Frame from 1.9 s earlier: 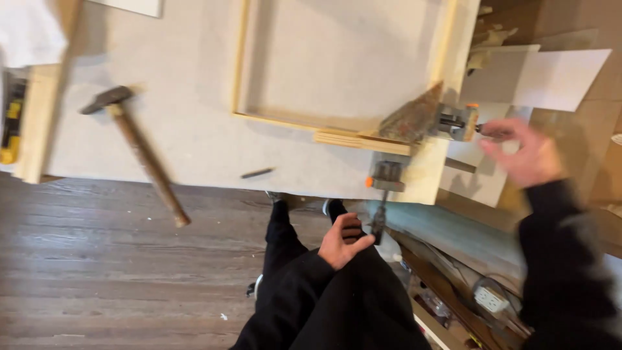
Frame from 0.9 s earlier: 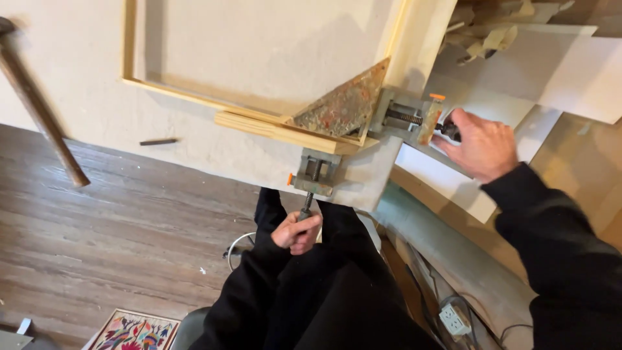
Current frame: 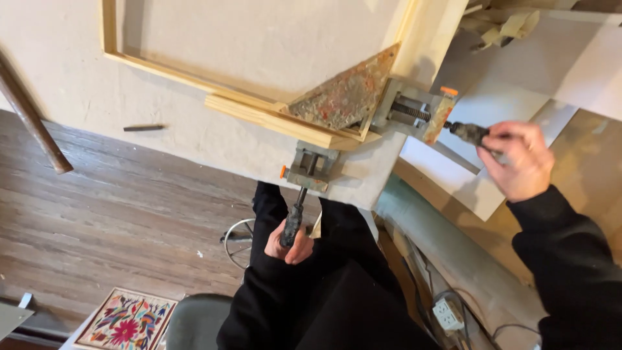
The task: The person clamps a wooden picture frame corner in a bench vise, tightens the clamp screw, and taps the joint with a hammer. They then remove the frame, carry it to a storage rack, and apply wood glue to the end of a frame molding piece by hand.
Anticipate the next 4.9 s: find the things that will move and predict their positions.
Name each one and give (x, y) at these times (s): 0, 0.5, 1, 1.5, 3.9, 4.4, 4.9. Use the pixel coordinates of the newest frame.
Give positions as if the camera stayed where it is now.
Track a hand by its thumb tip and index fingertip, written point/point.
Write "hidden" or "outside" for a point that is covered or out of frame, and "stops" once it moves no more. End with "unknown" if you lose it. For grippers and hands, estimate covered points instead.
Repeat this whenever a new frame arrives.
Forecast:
light wooden picture frame: (251, 44) (251, 44) (251, 44) (251, 44) outside outside outside
paint-stained triangular block: (350, 95) (350, 95) (350, 95) (345, 75) (271, 15) stops
black vise screw handle: (291, 227) (297, 219) (279, 211) (262, 202) stops
black vise screw handle: (476, 135) (477, 129) (448, 118) stops
left hand: (284, 215)/(296, 239) (301, 224)/(291, 215) (333, 146)/(281, 106) (340, 105)/(310, 44) unknown
right hand: (477, 144)/(491, 136) (494, 132)/(479, 139) (498, 128)/(514, 109) (452, 88)/(468, 64) (33, 67)/(55, 57) (43, 62)/(44, 61) (85, 130)/(89, 126)

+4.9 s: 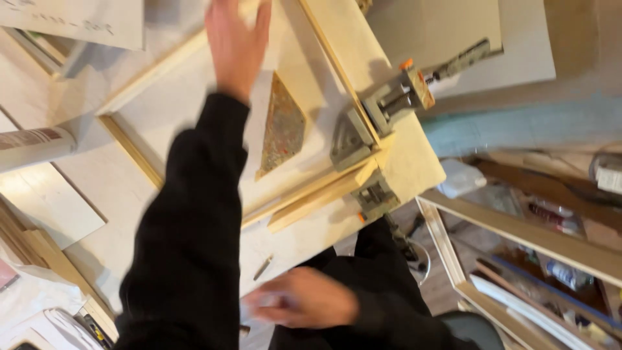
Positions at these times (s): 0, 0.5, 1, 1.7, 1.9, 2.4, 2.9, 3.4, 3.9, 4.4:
paint-stained triangular block: (282, 124) (295, 119) (316, 123) (327, 130) (324, 149) (324, 152) (322, 151) (318, 140) (315, 130) (311, 128)
short wooden molding offcut: (321, 199) (321, 199) (321, 199) (321, 199) (314, 188) (311, 191) (310, 187) (324, 189) (322, 181) (319, 179)
black vise screw handle: (402, 241) (402, 241) (402, 241) (402, 241) (402, 241) (402, 241) (402, 241) (402, 241) (376, 252) (375, 243)
right hand: (262, 302)/(260, 298) (332, 82)/(321, 42) (324, 78)/(305, 38) (334, 85)/(313, 48) (339, 156)/(298, 123) (349, 162)/(301, 150) (335, 153)/(307, 142) (398, 237)/(400, 215) (368, 258)/(380, 234) (383, 244)/(372, 243)

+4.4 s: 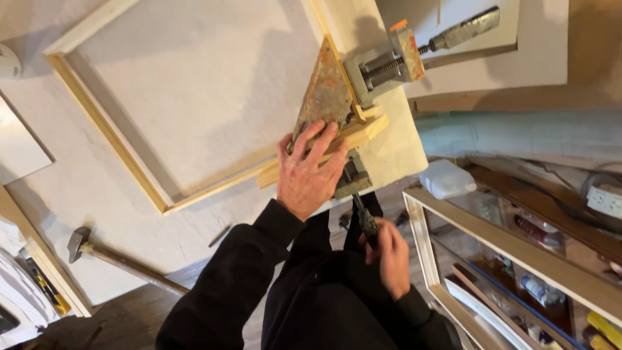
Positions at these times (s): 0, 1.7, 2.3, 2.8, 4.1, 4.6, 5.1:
light wooden picture frame: (209, 87) (209, 87) (209, 87) (209, 87) hidden (209, 74) (209, 74)
short wooden molding offcut: (326, 151) (302, 158) stops
black vise screw handle: (466, 29) (466, 29) (454, 27) (450, 30) outside outside (439, 41)
left hand: (344, 160)/(345, 143) (362, 149)/(362, 121) (361, 147)/(361, 114) (360, 147)/(360, 116) (363, 143)/(361, 115) (356, 141)/(356, 117) (356, 145)/(354, 120)

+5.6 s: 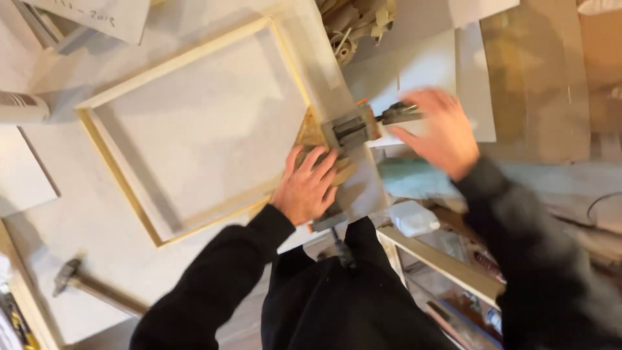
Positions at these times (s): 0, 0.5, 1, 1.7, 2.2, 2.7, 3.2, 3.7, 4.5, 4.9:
light wooden picture frame: (209, 126) (209, 126) (209, 126) (235, 131) (241, 131) (243, 129) (243, 126) (242, 126) (232, 119) (231, 123)
paint-stained triangular block: (311, 134) (317, 131) (320, 157) stops
short wooden molding offcut: (340, 172) (340, 172) (322, 195) (302, 205) (301, 204) (295, 208) (301, 203) (301, 204) (293, 201) (291, 202)
black vise screw handle: (344, 253) (349, 260) (354, 261) (364, 262) stops
left hand: (337, 185)/(334, 164) (333, 190)/(334, 166) (302, 189)/(307, 162) (262, 210)/(269, 203) (265, 209)/(271, 202) stops
right hand: (402, 138)/(410, 113) (350, 251)/(342, 260) (309, 215)/(352, 186) (317, 216)/(336, 193) (317, 215)/(335, 192) (341, 191)/(363, 177) (346, 179)/(355, 178) (347, 180)/(354, 177) (364, 194)/(377, 179) (361, 191)/(376, 179)

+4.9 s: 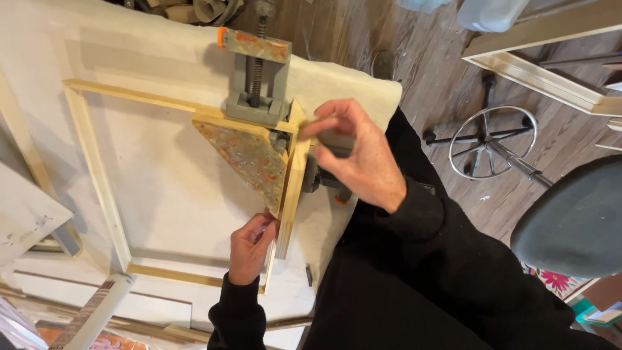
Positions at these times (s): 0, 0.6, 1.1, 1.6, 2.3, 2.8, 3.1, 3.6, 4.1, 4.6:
light wooden picture frame: (185, 190) (184, 178) (186, 180) (176, 180) (181, 185) (179, 184) (183, 174) (186, 166) (189, 169) (167, 183)
short wooden molding offcut: (294, 196) (291, 196) (291, 197) (291, 190) (292, 189) (292, 190) (293, 188) (291, 188) (293, 189) (296, 124)
black vise screw handle: (401, 193) (401, 193) (401, 193) (401, 193) (401, 193) (401, 193) (395, 187) (395, 190) (402, 196) (383, 191)
left hand: (275, 225)/(279, 216) (272, 223)/(274, 211) (271, 224)/(275, 212) (268, 220)/(272, 209) (270, 221)/(273, 209) (270, 222)/(273, 209) (269, 220)/(272, 210) (268, 220)/(271, 210) (267, 220)/(271, 209) (264, 200)/(255, 178)
right hand: (315, 149)/(316, 119) (301, 182)/(326, 138) (300, 182)/(327, 146) (310, 236)/(320, 219) (278, 257)/(277, 241) (281, 261)/(279, 241) (372, 219)/(377, 193) (391, 202)/(393, 180) (399, 181)/(395, 203) (376, 201)/(378, 180)

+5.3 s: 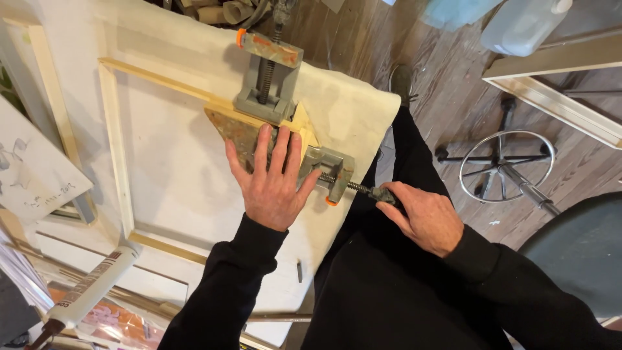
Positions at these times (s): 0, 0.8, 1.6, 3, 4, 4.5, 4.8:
black vise screw handle: (389, 197) (382, 195) (353, 195) (353, 195) (353, 195) hidden hidden
small dark strip of nails: (299, 271) (299, 271) (299, 271) (299, 271) (280, 295) (282, 287) (283, 283)
left hand: (316, 169)/(294, 135) (301, 161)/(298, 134) (326, 220)/(312, 217) (287, 275)/(273, 283) (276, 313)/(276, 302) (278, 302)/(277, 295) (279, 296)/(276, 290)
right hand: (381, 206)/(386, 190) (367, 200)/(386, 190) (335, 137)/(327, 105) unknown

